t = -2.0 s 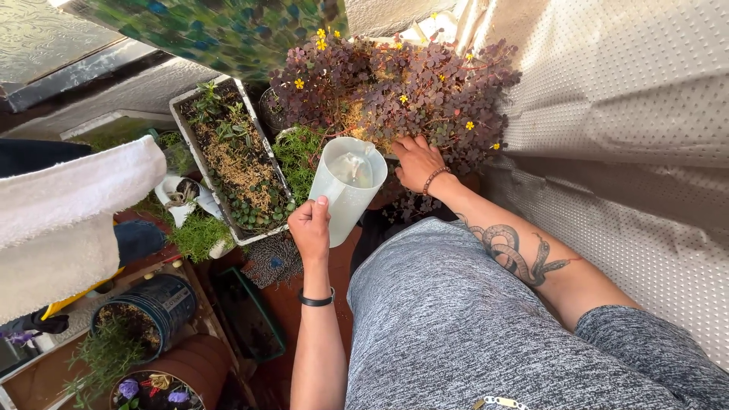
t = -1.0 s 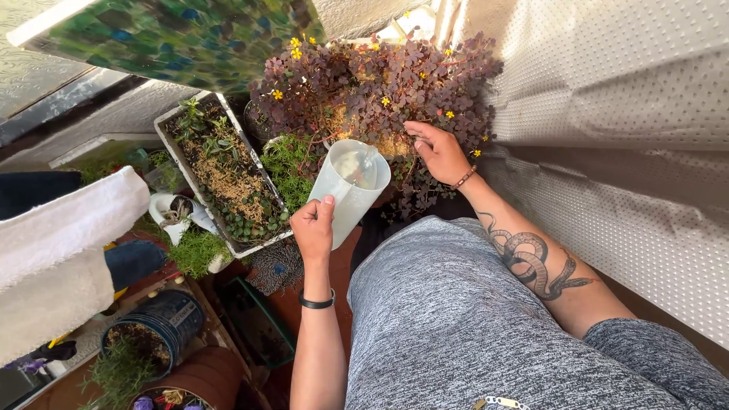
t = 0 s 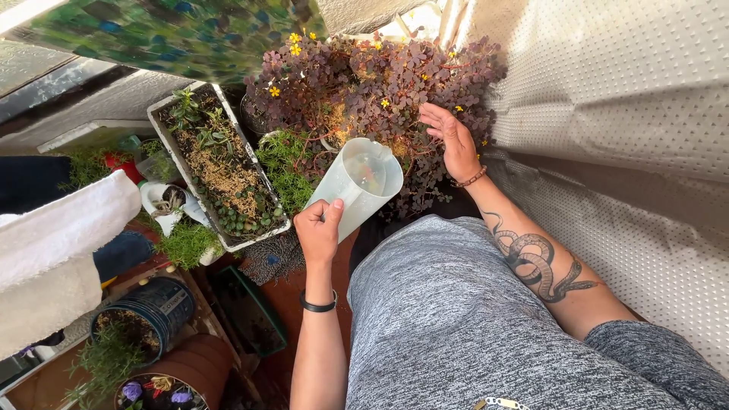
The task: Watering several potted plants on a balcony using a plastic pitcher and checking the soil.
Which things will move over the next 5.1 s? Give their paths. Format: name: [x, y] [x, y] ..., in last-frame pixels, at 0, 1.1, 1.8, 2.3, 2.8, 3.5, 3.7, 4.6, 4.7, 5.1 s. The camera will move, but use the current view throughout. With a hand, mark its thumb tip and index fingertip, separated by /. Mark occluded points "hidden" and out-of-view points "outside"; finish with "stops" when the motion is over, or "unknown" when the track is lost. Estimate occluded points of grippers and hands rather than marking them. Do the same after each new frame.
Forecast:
translucent plastic pitcher: [355, 187] [344, 187] [345, 189] [338, 192] [332, 190] [345, 168] [362, 165] [375, 170] [374, 172] [367, 179]
left hand: [339, 200]/[332, 227] [325, 199]/[324, 223] [327, 200]/[326, 224] [319, 202]/[319, 227] [306, 207]/[312, 229] [315, 193]/[323, 218] [336, 185]/[338, 211] [359, 186]/[349, 216] [360, 190]/[348, 218] [346, 196]/[336, 225]
right hand: [451, 117]/[424, 105] [448, 118]/[425, 109] [444, 122]/[421, 112] [442, 124]/[419, 114] [439, 124]/[416, 114] [448, 103]/[424, 93] [455, 96]/[431, 86] [457, 96]/[436, 87] [457, 98]/[436, 89] [456, 108]/[435, 98]

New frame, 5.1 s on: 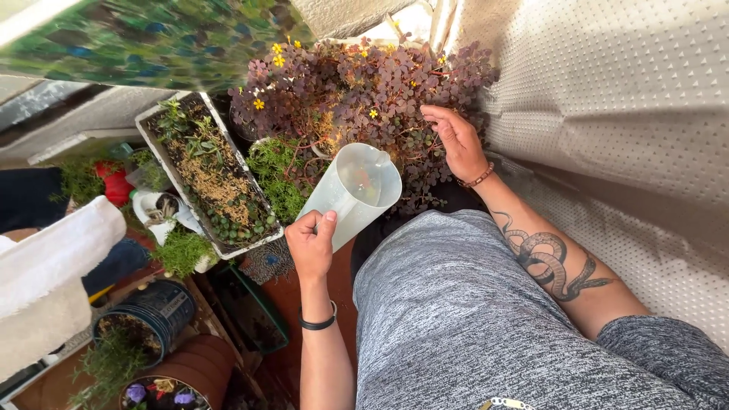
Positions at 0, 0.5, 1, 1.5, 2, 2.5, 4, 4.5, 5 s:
translucent plastic pitcher: [353, 192] [335, 191] [342, 185] [332, 171] [325, 183] [342, 176] [357, 145] [354, 135] [357, 150]
left hand: [332, 211]/[323, 240] [309, 204]/[314, 233] [318, 197]/[320, 225] [298, 182]/[312, 213] [294, 194]/[307, 227] [312, 188]/[319, 221] [338, 158]/[329, 193] [336, 151]/[328, 188] [340, 164]/[331, 199]
right hand: [443, 119]/[422, 108] [439, 123]/[418, 111] [439, 121]/[418, 109] [438, 115]/[416, 106] [430, 116]/[409, 108] [432, 115]/[413, 105] [451, 88]/[431, 77] [453, 81]/[435, 68] [452, 97]/[434, 83]

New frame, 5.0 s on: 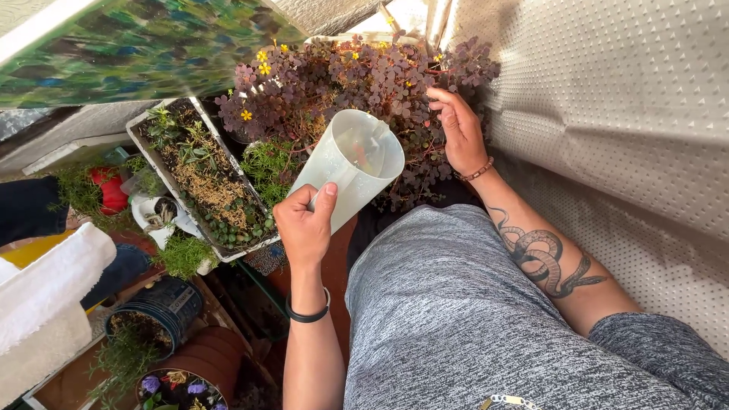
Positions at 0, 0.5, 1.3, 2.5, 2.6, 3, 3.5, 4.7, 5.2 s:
translucent plastic pitcher: [349, 169] [352, 187] [361, 182] [348, 144] [350, 140] [354, 126] [353, 126] [356, 125] [360, 123]
left hand: [331, 184]/[323, 219] [336, 202]/[324, 236] [341, 194]/[331, 231] [331, 163]/[327, 204] [334, 159]/[330, 200] [337, 145]/[335, 188] [337, 145]/[335, 186] [349, 142]/[350, 176] [353, 141]/[353, 173]
right hand: [448, 106]/[429, 90] [447, 122]/[429, 105] [461, 141]/[429, 109] [468, 61]/[427, 48] [467, 54]/[427, 45] [470, 46]/[429, 35] [456, 42]/[422, 30] [416, 100]/[417, 110] [419, 100]/[420, 110]

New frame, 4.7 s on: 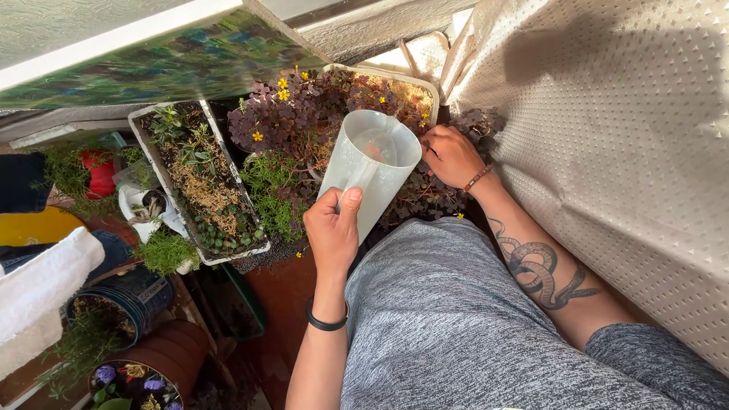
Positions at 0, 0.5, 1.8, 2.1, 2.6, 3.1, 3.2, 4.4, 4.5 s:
translucent plastic pitcher: [366, 172] [369, 170] [371, 171] [375, 174] [368, 170] [356, 169] [356, 170] [343, 174] [342, 173]
left hand: [356, 188]/[352, 218] [360, 187]/[355, 215] [371, 190]/[356, 216] [376, 192]/[358, 217] [363, 188]/[351, 217] [348, 185]/[346, 215] [345, 185]/[345, 215] [337, 188]/[339, 216] [337, 187]/[340, 215]
right hand: [423, 146]/[423, 154] [426, 146]/[425, 155] [428, 151]/[427, 154] [429, 149]/[428, 155] [428, 148]/[427, 154] [424, 148]/[424, 155] [424, 148]/[423, 155] [394, 138]/[377, 112] [395, 139]/[378, 115]

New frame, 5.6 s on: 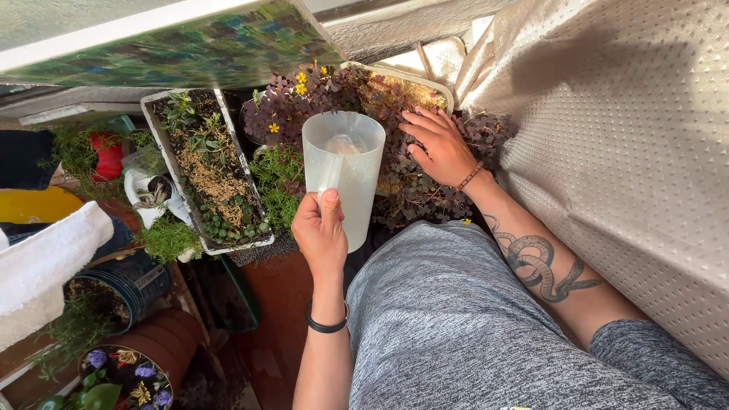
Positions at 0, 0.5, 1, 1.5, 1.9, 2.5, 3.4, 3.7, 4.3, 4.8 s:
left hand: [332, 188]/[339, 212] [335, 186]/[339, 213] [341, 188]/[339, 217] [321, 186]/[329, 213] [340, 190]/[338, 216] [339, 183]/[336, 211] [329, 183]/[331, 211] [329, 187]/[329, 215] [340, 188]/[336, 214] [349, 189]/[341, 215]

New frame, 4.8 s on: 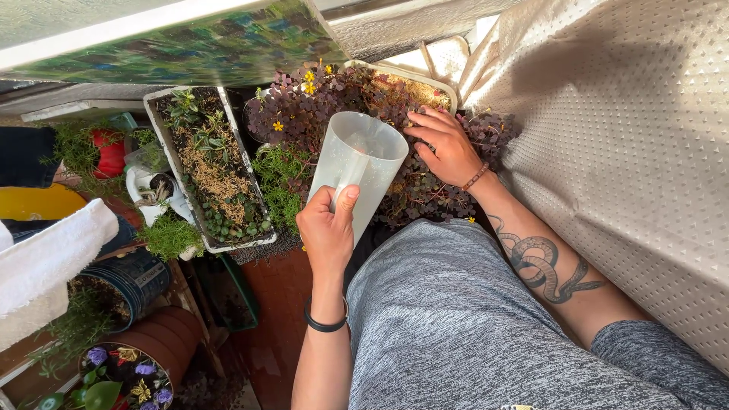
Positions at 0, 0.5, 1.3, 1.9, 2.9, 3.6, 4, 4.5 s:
translucent plastic pitcher: [355, 175] [361, 181] [355, 196] [353, 193] [367, 196] [368, 204] [371, 208] [367, 190]
left hand: [355, 188]/[347, 214] [361, 198]/[350, 224] [352, 210]/[343, 236] [347, 203]/[339, 231] [363, 208]/[352, 234] [364, 224]/[350, 250] [375, 224]/[355, 248] [365, 199]/[348, 225]
right hand: [418, 142]/[406, 131] [421, 143]/[410, 135] [424, 157]/[417, 149] [428, 163]/[421, 154] [431, 168]/[423, 157] [427, 168]/[420, 159] [427, 168]/[420, 156] [431, 167]/[426, 157]

